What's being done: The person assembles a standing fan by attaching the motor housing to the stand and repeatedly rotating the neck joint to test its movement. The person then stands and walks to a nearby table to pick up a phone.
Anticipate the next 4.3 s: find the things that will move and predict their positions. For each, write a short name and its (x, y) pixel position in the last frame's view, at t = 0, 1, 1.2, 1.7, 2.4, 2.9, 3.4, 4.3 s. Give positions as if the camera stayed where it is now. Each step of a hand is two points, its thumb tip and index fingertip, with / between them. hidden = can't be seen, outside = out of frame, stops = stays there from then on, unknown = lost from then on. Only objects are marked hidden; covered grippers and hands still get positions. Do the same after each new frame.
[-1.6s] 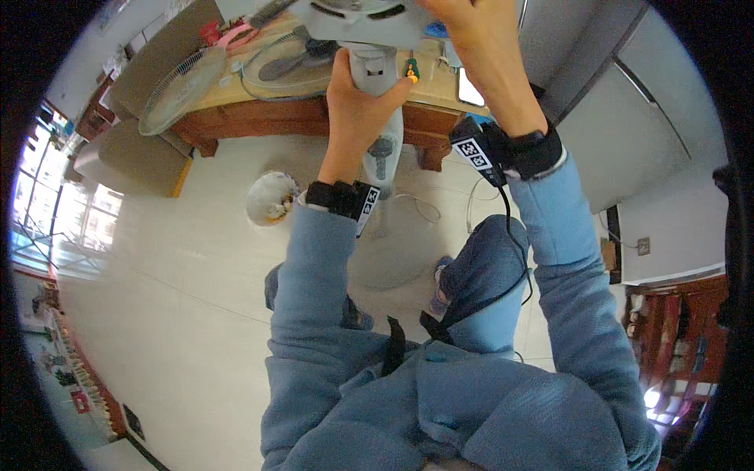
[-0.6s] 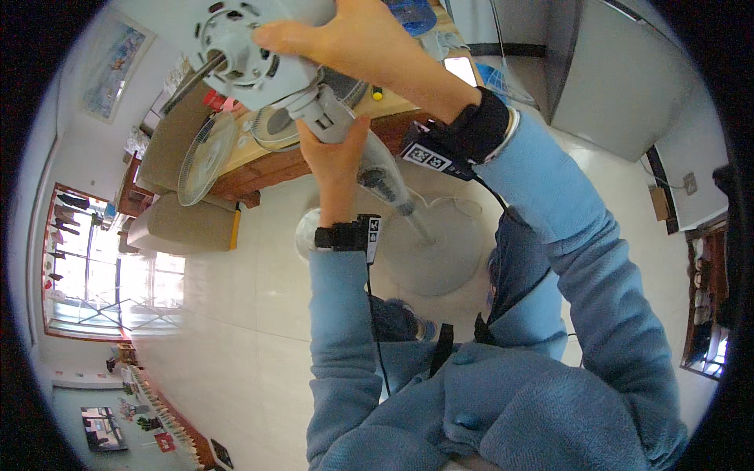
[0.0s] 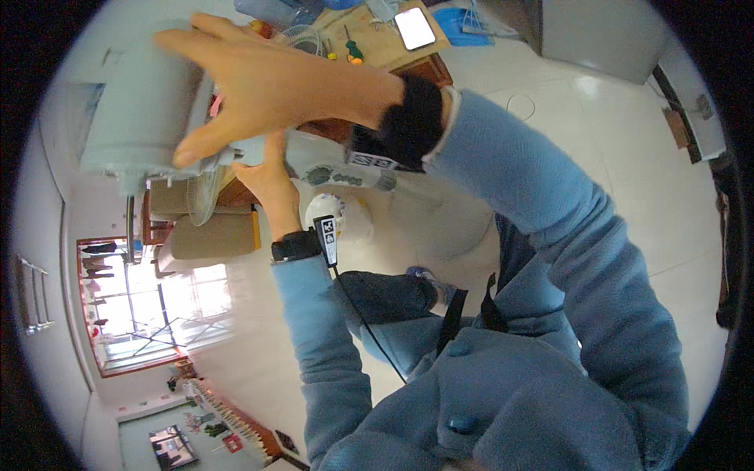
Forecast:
white standing fan without blades: (250, 150) (241, 150) (241, 150) (239, 151) (253, 141) (280, 124) (246, 124) (266, 115)
left hand: (278, 125)/(252, 130) (268, 135)/(242, 133) (269, 135)/(241, 133) (268, 136)/(238, 134) (278, 128)/(258, 130) (305, 125)/(281, 118) (273, 119)/(239, 108) (317, 137)/(264, 108)
right hand: (199, 143)/(190, 38) (357, 200)/(346, 149) (357, 200)/(348, 150) (352, 203)/(347, 147) (332, 190)/(331, 135) (336, 168)/(329, 125) (146, 106)/(175, 11) (84, 205)/(117, 30)

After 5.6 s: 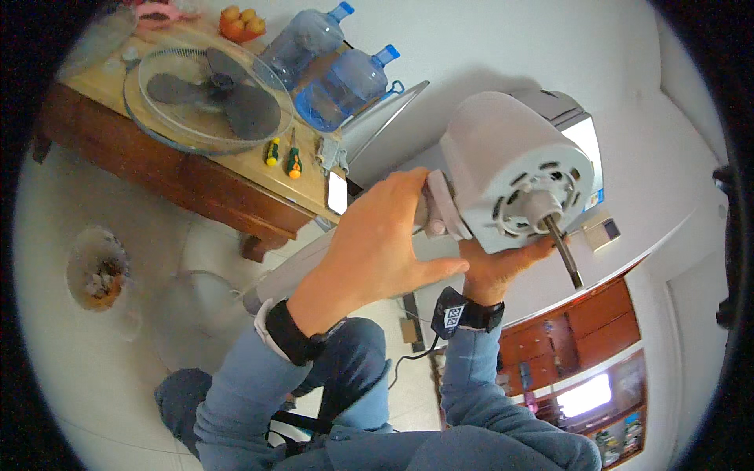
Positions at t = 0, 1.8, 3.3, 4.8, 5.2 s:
white standing fan without blades: (426, 212) (405, 195) (372, 214) stops
left hand: (448, 254)/(433, 171) (399, 200)/(386, 151) (326, 228)/(307, 157) (172, 385)/(166, 379) (157, 379)/(150, 393)
right hand: (567, 240)/(528, 178) (459, 209)/(462, 158) (395, 263)/(391, 264) (309, 337)/(308, 337) (301, 346)/(309, 343)

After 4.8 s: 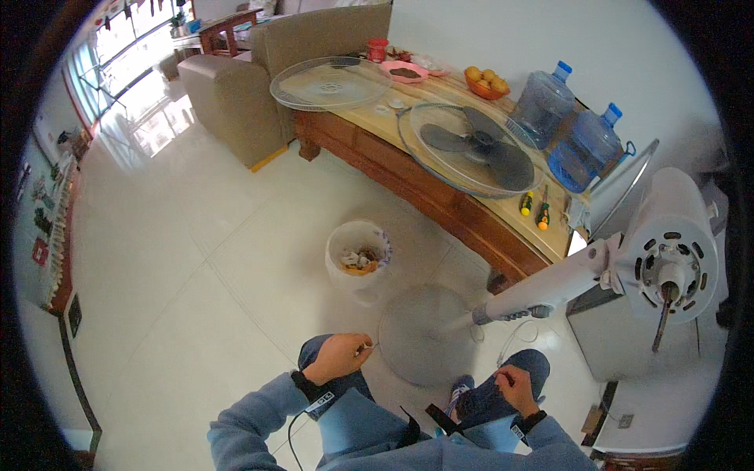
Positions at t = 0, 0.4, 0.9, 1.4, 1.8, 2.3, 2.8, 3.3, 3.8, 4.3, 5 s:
left hand: (370, 349)/(368, 344) (362, 339)/(349, 345) (352, 345)/(355, 336) (346, 370)/(349, 365) (351, 379)/(353, 375) (252, 458)/(244, 444) (191, 466)/outside (105, 284)/(110, 291) (97, 263)/(95, 268) (113, 103)/(114, 104) (139, 80)/(140, 80)
right hand: (499, 376)/(498, 376) (487, 380)/(495, 382) (497, 388)/(500, 381) (502, 369)/(503, 360) (529, 396)/(527, 386) (540, 456)/(537, 442) (329, 339)/(339, 335) (194, 107)/(196, 114) (171, 41)/(167, 43) (195, 1)/(194, 4) outside

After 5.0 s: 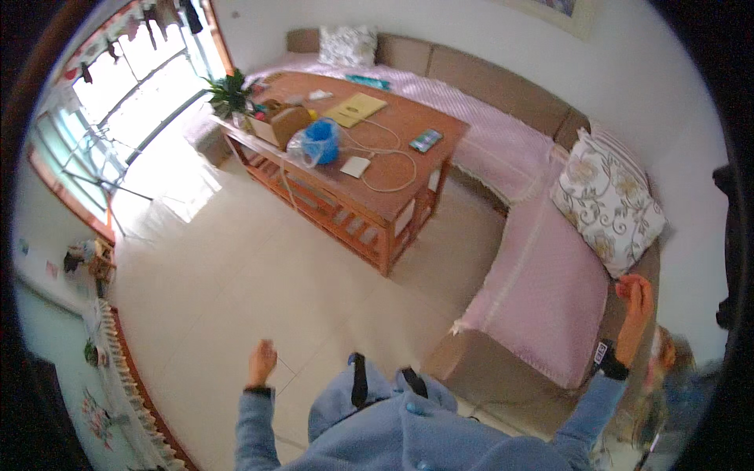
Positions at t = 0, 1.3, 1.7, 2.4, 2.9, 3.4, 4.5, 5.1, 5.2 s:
left hand: (273, 349)/(271, 342) (444, 160)/(442, 157) (432, 153)/(428, 149) (450, 150)/(446, 148) (451, 154)/(446, 151) (466, 130)/(462, 129) (486, 109)/(483, 116) stops
right hand: (639, 281)/(630, 275) (633, 119)/(631, 123) (588, 85)/(586, 89) (502, 52)/(499, 56) (485, 44)/(483, 49) (465, 44)/(464, 48) (458, 84)/(457, 88) (487, 105)/(485, 111) (488, 107)/(485, 114)

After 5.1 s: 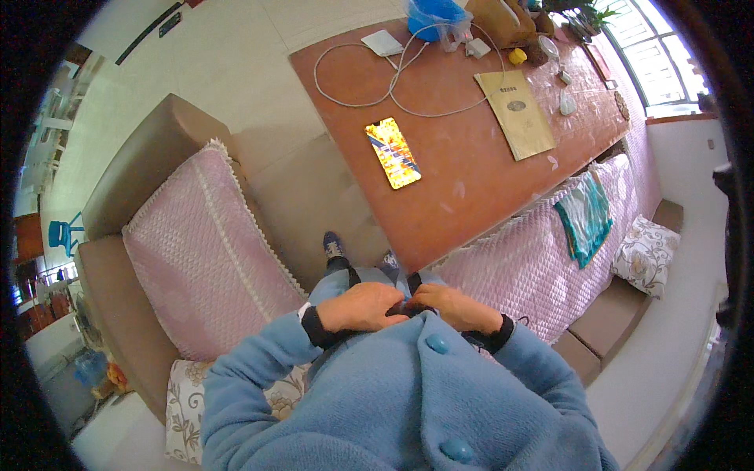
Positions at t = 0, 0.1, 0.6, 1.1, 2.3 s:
left hand: (405, 321)/(393, 308) (404, 322)/(394, 309) (392, 328)/(386, 311) (379, 330)/(372, 314) (335, 315)/(332, 299)
right hand: (415, 321)/(408, 309) (411, 321)/(407, 308) (405, 326)/(399, 308) (390, 326)/(391, 312) (640, 379)/(648, 335)

